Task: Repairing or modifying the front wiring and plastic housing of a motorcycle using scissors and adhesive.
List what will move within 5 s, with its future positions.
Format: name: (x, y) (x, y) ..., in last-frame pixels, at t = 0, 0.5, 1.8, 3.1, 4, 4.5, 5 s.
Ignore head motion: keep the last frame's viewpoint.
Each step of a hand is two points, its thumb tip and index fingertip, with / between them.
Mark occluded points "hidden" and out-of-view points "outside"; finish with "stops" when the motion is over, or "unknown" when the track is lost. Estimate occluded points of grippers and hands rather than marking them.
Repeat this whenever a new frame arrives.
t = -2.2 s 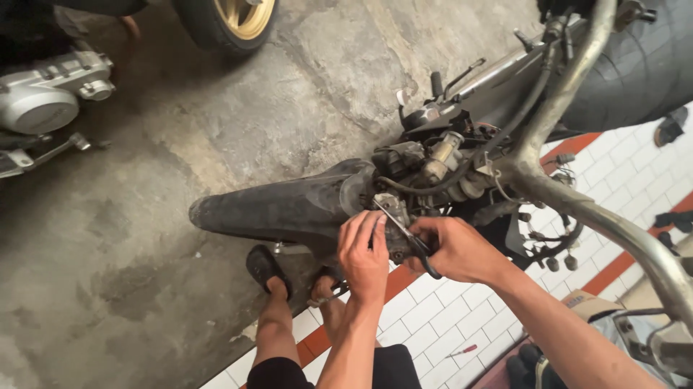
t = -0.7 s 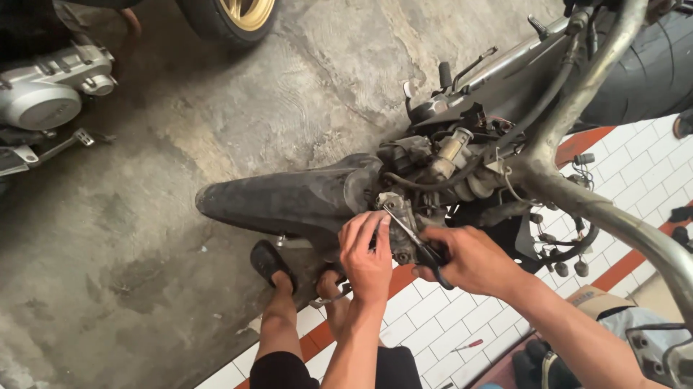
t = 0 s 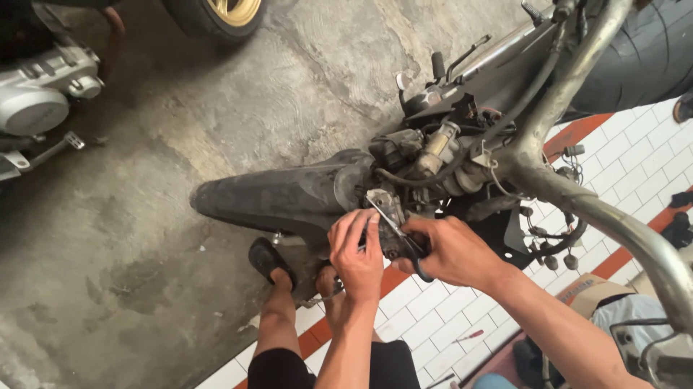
black-handled scissors: (404, 238) (411, 244) (395, 320) (341, 325) (385, 323) (370, 329) (404, 320)
left hand: (376, 215)/(375, 213) (375, 218)/(374, 216) (382, 170)/(388, 164) (378, 174)/(376, 172) (368, 205)/(376, 194) (364, 210)/(368, 201) (360, 207)/(363, 200)
right hand: (402, 271)/(403, 245) (406, 282)/(410, 255) (366, 328)/(384, 316) (315, 333)/(329, 324) (355, 323)/(362, 307) (353, 345)/(355, 329) (375, 338)/(401, 305)

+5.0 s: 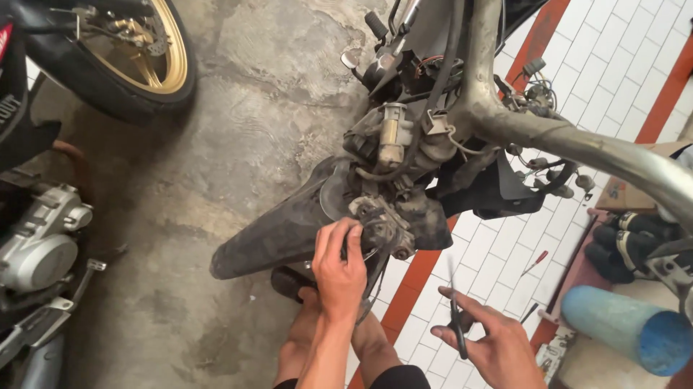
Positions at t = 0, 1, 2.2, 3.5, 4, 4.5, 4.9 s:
black-handled scissors: (455, 309) (420, 243) (452, 270) (448, 230) (423, 281) (420, 302) (449, 293)
left hand: (358, 232)/(358, 222) (372, 216)/(363, 196) (369, 197)/(360, 195) (381, 210)/(355, 205) (384, 206)/(349, 200) (389, 250)/(385, 230) (380, 255)/(380, 246)
right hand: (434, 339)/(446, 294) (434, 273)/(435, 270) (420, 288)/(438, 249) (427, 213)/(448, 219) (397, 285)/(412, 267) (408, 350)/(412, 302) (441, 326)/(434, 306)

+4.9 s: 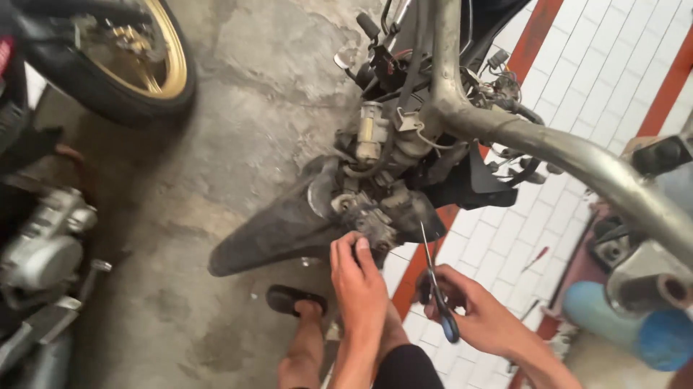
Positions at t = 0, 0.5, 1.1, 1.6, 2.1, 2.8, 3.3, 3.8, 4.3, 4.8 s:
black-handled scissors: (433, 281) (446, 268) (437, 243) (435, 230) (435, 227) (426, 239) (401, 251) (404, 244) (416, 225) (408, 239)
left hand: (362, 246)/(363, 238) (372, 242)/(370, 232) (374, 229)/(373, 225) (395, 231)/(358, 228) (395, 228)/(353, 223) (387, 234)/(354, 228) (382, 239)/(350, 232) (385, 237)/(356, 231) (377, 236)/(348, 228) (381, 239)/(354, 232)
right hand: (425, 313)/(419, 294) (437, 291)/(422, 281) (439, 247)/(451, 270) (436, 233)/(447, 253) (442, 232)/(452, 251) (429, 245)/(433, 252) (403, 261)/(399, 257) (405, 249)/(408, 255) (419, 231)/(442, 242) (410, 248)/(424, 257)

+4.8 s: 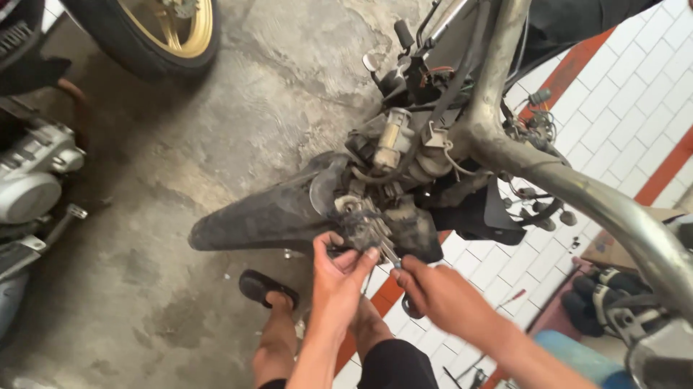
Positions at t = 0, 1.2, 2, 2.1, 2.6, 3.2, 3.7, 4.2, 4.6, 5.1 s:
black-handled scissors: (397, 266) (392, 269) (396, 239) (399, 247) (394, 255) (392, 254) (398, 263) (398, 253) (408, 247) (395, 259)
left hand: (370, 258)/(343, 244) (365, 263)/(339, 249) (373, 251)/(344, 239) (373, 252)/(344, 238) (372, 253)/(348, 246) (368, 246)/(354, 221) (360, 234)/(362, 221) (361, 234)/(362, 222) (366, 234)/(366, 219) (358, 234)/(353, 217)
right hand: (398, 276)/(408, 287) (396, 275)/(402, 288) (400, 233)/(409, 233) (401, 250)/(415, 253) (395, 258)/(404, 273) (392, 251)/(404, 254) (398, 267)/(408, 284) (399, 249)/(410, 260) (409, 246)/(419, 247) (395, 263)/(403, 269)

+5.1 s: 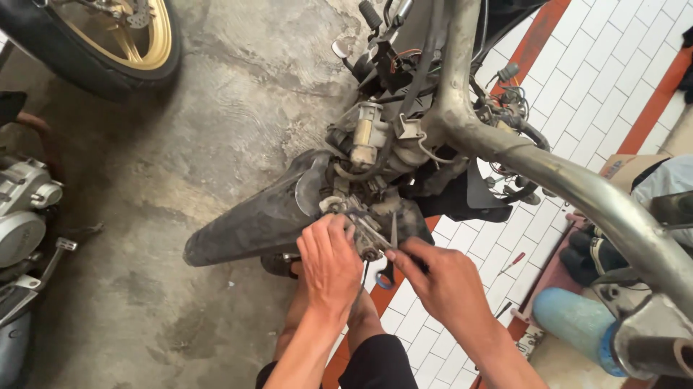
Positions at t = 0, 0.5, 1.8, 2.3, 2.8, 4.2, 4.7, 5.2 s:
black-handled scissors: (392, 253) (395, 252) (391, 242) (380, 247) (381, 246) (394, 237) (386, 242) (388, 228)
left hand: (351, 231)/(344, 216) (350, 226)/(345, 214) (355, 233)/(354, 220) (353, 229)/(349, 210) (341, 222)/(338, 211) (352, 234)/(351, 225) (356, 220)/(357, 210) (343, 228)/(331, 206)
right hand: (392, 258)/(401, 262) (394, 258)/(405, 264) (390, 243)/(404, 256) (381, 251)/(395, 263) (379, 241)/(396, 256) (383, 225)/(403, 227) (385, 247)/(391, 259) (387, 226)/(399, 233)

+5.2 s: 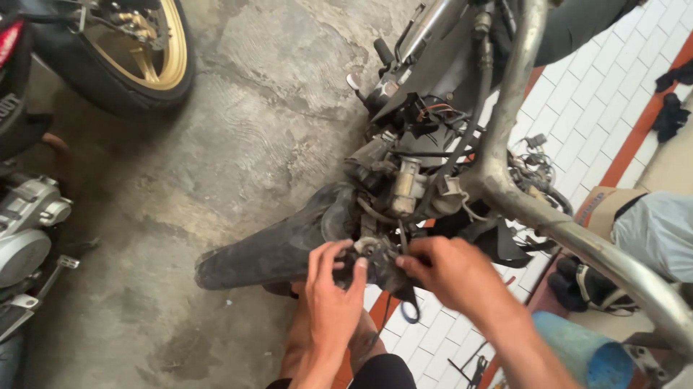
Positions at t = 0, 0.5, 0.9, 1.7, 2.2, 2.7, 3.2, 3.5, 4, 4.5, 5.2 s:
black-handled scissors: (405, 266) (404, 263) (396, 271) (380, 286) (344, 251) (406, 321) (398, 312) (397, 312) (386, 294) (397, 295) (392, 283)
left hand: (362, 264)/(351, 243) (363, 269)/(342, 235) (368, 274)/(353, 247) (359, 271)/(358, 255) (366, 272)/(359, 251) (359, 274)/(364, 257) (368, 285)/(351, 270) (348, 289)/(351, 275) (352, 273)/(354, 255) (345, 269)/(349, 255) (351, 263)/(345, 242)
right hand: (405, 265)/(414, 270) (379, 231)/(391, 223) (338, 186)/(341, 195) (375, 259)/(385, 257) (342, 260)/(349, 242) (407, 338)/(412, 319) (403, 323)/(398, 301) (398, 321)/(394, 315) (390, 294)/(390, 301) (398, 295)/(401, 305) (396, 283)/(395, 291)

